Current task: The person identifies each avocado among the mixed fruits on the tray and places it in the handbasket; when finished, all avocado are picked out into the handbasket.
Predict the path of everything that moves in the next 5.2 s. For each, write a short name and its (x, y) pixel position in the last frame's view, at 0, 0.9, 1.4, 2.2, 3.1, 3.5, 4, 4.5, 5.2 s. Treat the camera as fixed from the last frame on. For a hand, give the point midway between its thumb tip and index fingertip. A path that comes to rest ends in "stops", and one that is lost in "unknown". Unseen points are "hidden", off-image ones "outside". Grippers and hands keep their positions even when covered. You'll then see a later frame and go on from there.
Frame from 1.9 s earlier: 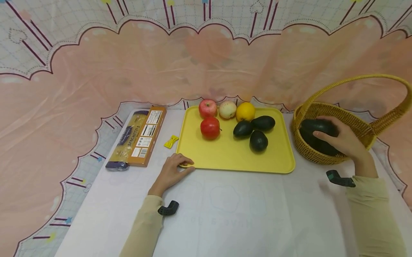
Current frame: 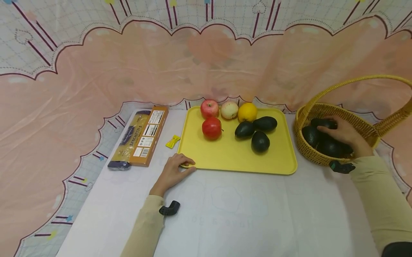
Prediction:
dark green avocado: (260, 142) (260, 142) (260, 142) (260, 142) (260, 142) (260, 142) (261, 141) (266, 140) (282, 138)
right hand: (317, 122) (319, 120) (320, 119) (303, 128) (268, 137) (259, 137) (255, 138) (261, 138) (277, 137)

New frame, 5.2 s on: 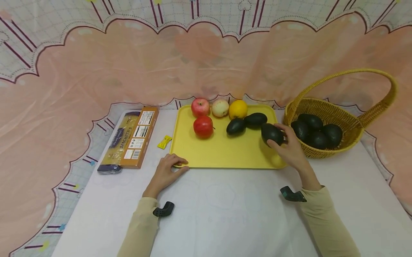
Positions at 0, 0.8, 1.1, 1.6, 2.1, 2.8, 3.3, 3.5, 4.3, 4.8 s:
dark green avocado: (272, 134) (309, 131) (324, 130) (335, 121) (339, 118) (342, 116) (341, 115) (338, 115) (330, 118) (330, 119)
right hand: (267, 133) (304, 130) (320, 126) (332, 117) (335, 114) (338, 111) (337, 111) (334, 111) (326, 115) (327, 116)

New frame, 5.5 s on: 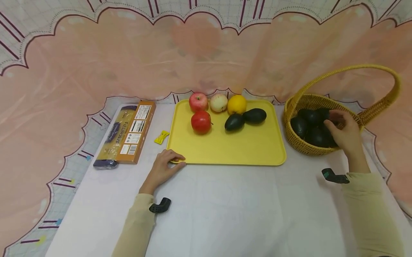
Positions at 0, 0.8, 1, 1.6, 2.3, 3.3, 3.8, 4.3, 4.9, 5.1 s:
dark green avocado: (255, 116) (255, 116) (255, 116) (255, 116) (255, 116) (257, 116) (262, 119) (271, 120) (286, 117) (292, 117)
right hand: (322, 116) (300, 121) (293, 123) (270, 120) (252, 112) (252, 114) (255, 117) (265, 118) (285, 115) (291, 116)

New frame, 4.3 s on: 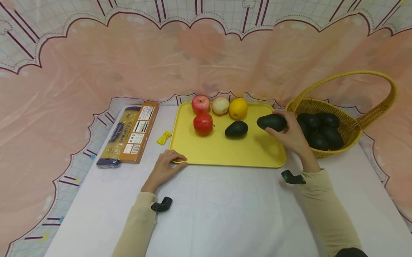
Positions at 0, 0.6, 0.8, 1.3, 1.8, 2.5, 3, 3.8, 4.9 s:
dark green avocado: (272, 122) (287, 120) (292, 120) (305, 119) (310, 116) (307, 108) (305, 109) (302, 109) (298, 111)
right hand: (266, 121) (285, 118) (292, 119) (303, 117) (308, 110) (300, 105) (296, 105) (295, 106) (298, 114)

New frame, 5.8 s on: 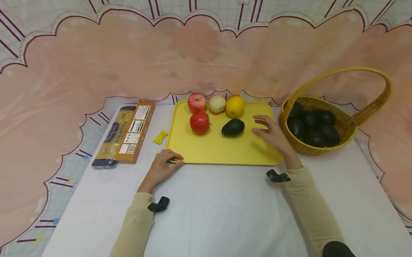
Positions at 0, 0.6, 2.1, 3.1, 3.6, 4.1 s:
dark green avocado: (233, 128) (233, 128) (265, 123) (305, 113) (314, 109) (319, 102)
right hand: (249, 123) (231, 125) (263, 121) (304, 111) (313, 105) (317, 96)

